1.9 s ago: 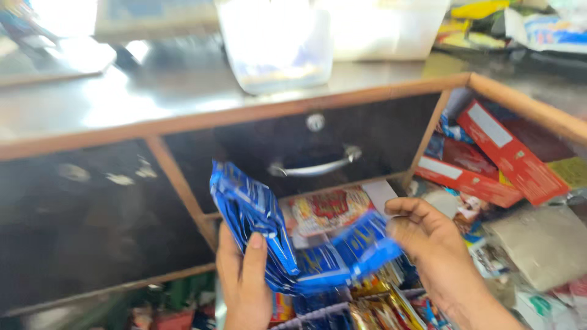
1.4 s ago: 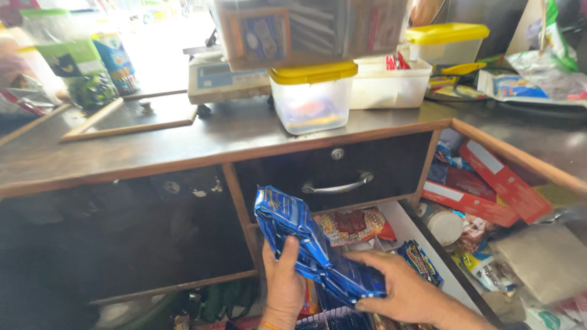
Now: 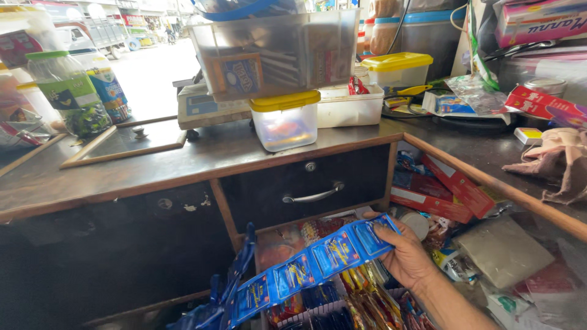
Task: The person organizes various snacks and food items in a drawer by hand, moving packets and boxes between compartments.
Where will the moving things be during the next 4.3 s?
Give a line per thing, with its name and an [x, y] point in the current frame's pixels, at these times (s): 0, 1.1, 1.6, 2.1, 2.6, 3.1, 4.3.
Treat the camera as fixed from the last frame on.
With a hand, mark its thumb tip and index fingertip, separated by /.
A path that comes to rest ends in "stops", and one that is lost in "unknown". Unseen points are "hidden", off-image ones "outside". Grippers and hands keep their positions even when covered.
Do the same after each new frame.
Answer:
long strip of blue sachets: [275, 284] [309, 293] [308, 276] [266, 298] [312, 289] [316, 305] [309, 313]
small stack of blue sachets: hidden [359, 291] [379, 249] [343, 297] [362, 264] [368, 301] [359, 304]
left hand: [112, 302]/[106, 299] [327, 273]/[324, 274] [310, 254]/[309, 262] [318, 265]/[319, 246] [305, 268]/[304, 270] [330, 286]/[332, 285] [332, 292]/[333, 291]
right hand: [379, 227]/[368, 217] [343, 275]/[336, 274] [370, 239]/[367, 242] [332, 284]/[329, 282] [359, 248]/[358, 247] [349, 293]/[346, 280] [340, 295]/[337, 285]

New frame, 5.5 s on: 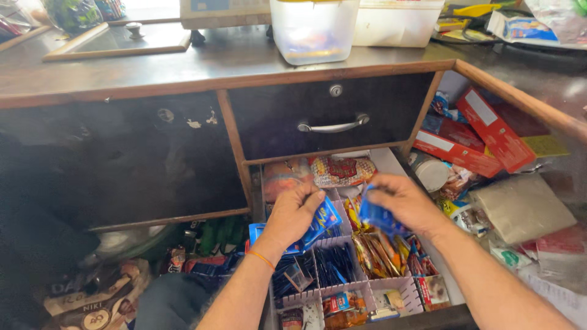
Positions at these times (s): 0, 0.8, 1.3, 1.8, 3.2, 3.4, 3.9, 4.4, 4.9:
long strip of blue sachets: [316, 225] [310, 235] [301, 237] [298, 239] [296, 245] [299, 239] [293, 233] stops
small stack of blue sachets: [381, 214] [359, 233] [372, 231] [349, 241] [346, 244] [354, 234] [350, 194] [318, 212] [318, 200]
left hand: [324, 196]/[325, 202] [328, 200]/[323, 184] [308, 224]/[312, 225] [310, 224]/[312, 228] [312, 224]/[313, 225] [308, 215]/[308, 221] [296, 202]/[298, 218] stops
right hand: [371, 193]/[369, 193] [343, 220]/[341, 219] [355, 219]/[355, 217] [332, 232]/[333, 228] [324, 228]/[324, 231] [339, 215]/[339, 219] [361, 171]/[362, 173] [314, 202]/[320, 191] [329, 206]/[324, 194]

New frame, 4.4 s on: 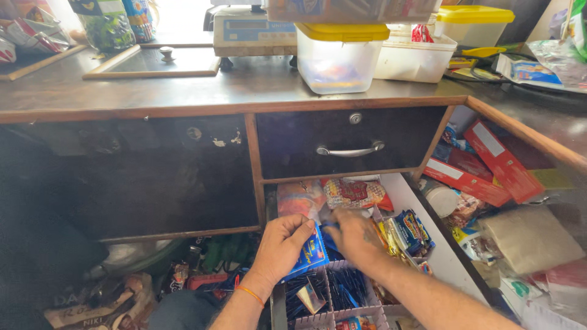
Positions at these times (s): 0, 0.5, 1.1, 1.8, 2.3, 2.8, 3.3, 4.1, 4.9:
long strip of blue sachets: [310, 254] [311, 256] [310, 256] [314, 258] [314, 259] [319, 262] [321, 237] [310, 254] [309, 241]
small stack of blue sachets: hidden hidden hidden hidden hidden hidden [351, 224] [344, 249] [323, 267]
left hand: [313, 224]/[313, 238] [313, 225]/[314, 239] [313, 225]/[313, 240] [316, 227]/[316, 241] [317, 229]/[316, 240] [324, 235]/[321, 238] [326, 227]/[326, 215] [317, 236]/[316, 237] [310, 219]/[304, 205]
right hand: [329, 225]/[335, 215] [344, 230]/[339, 218] [334, 256]/[340, 242] [334, 263]/[329, 252] [329, 260]/[322, 251] [341, 216]/[328, 212] [358, 213]/[348, 189] [336, 236]/[339, 239] [315, 252]/[313, 253]

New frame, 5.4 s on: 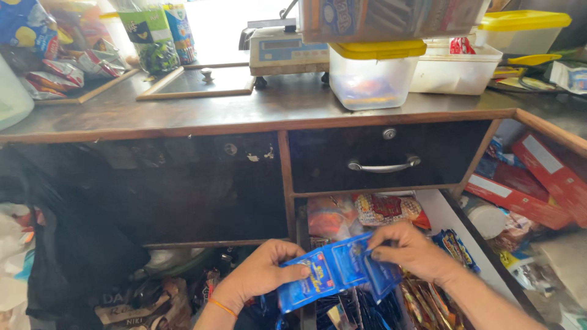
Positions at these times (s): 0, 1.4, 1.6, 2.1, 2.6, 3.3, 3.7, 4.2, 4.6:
long strip of blue sachets: [316, 275] [304, 281] [309, 275] [342, 252] [341, 254] [338, 267] [341, 267] [337, 261] [338, 261]
small stack of blue sachets: [382, 270] [377, 257] [383, 252] [399, 243] [401, 247] [384, 267] [382, 260] [379, 230] [368, 245]
left hand: [308, 272]/[312, 269] [308, 256]/[307, 266] [308, 247]/[308, 242] [349, 236]/[348, 224] [348, 238]/[349, 242] [351, 250]/[359, 248] [348, 245]/[352, 243] [344, 231]/[346, 234] [344, 232]/[347, 234]
right hand: [373, 250]/[369, 247] [370, 242]/[367, 243] [377, 238]/[371, 236] [393, 225]/[388, 221] [395, 230]/[392, 226] [371, 252]/[369, 250] [370, 244]/[364, 240] [387, 215]/[385, 214] [372, 236]/[374, 231]

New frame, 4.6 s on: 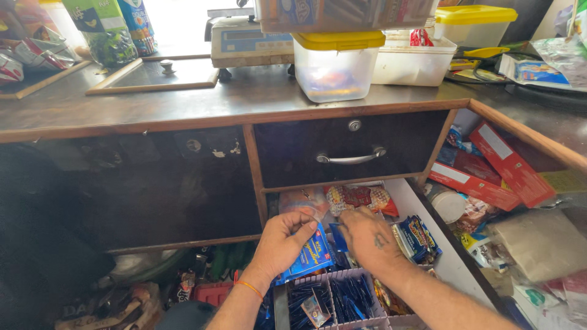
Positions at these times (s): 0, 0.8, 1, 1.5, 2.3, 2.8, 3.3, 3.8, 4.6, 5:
long strip of blue sachets: [310, 255] [308, 256] [309, 256] [311, 256] [309, 256] [310, 257] [312, 260] [297, 257] [312, 265] [317, 257]
small stack of blue sachets: hidden hidden hidden hidden hidden hidden hidden [332, 251] [352, 261] [346, 250]
left hand: [315, 226]/[318, 228] [315, 227]/[317, 229] [315, 227]/[317, 229] [316, 226]/[318, 230] [314, 227]/[315, 231] [314, 229]/[315, 230] [311, 225]/[315, 222] [290, 254]/[293, 250] [320, 241]/[316, 250] [315, 224]/[314, 215]
right hand: [343, 228]/[344, 223] [355, 251]/[349, 222] [345, 247]/[340, 227] [336, 242]/[345, 233] [341, 246]/[340, 244] [346, 260]/[335, 254] [320, 244]/[311, 218] [340, 241]/[327, 217] [335, 246]/[333, 254] [344, 236]/[336, 236]

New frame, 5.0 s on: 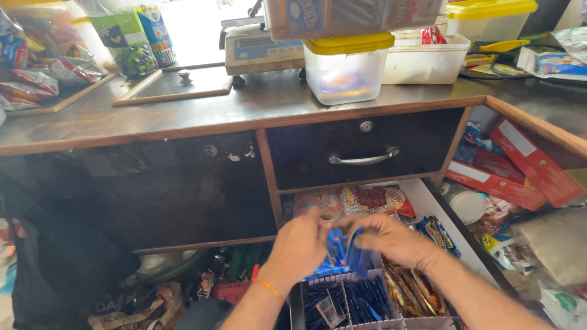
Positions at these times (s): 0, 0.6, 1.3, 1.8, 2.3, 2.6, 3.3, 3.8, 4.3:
long strip of blue sachets: [328, 258] [319, 266] [322, 275] [300, 255] [316, 265] [312, 274] [321, 282] [307, 261] [320, 260]
small stack of blue sachets: [358, 252] [375, 254] [368, 276] [370, 244] [371, 263] [362, 264] [369, 278] [372, 255] [381, 256]
left hand: [326, 226]/[325, 217] [317, 254]/[319, 255] [333, 256]/[333, 256] [302, 229]/[301, 228] [321, 253]/[321, 250] [316, 266]/[326, 257] [335, 265]/[330, 264] [310, 232]/[310, 225] [326, 255]/[326, 251]
right hand: [356, 238]/[347, 237] [366, 245]/[363, 242] [351, 269]/[338, 253] [365, 232]/[362, 229] [357, 253]/[353, 249] [354, 257]/[353, 252] [350, 269]/[342, 261] [364, 239]/[359, 233] [365, 244]/[363, 239]

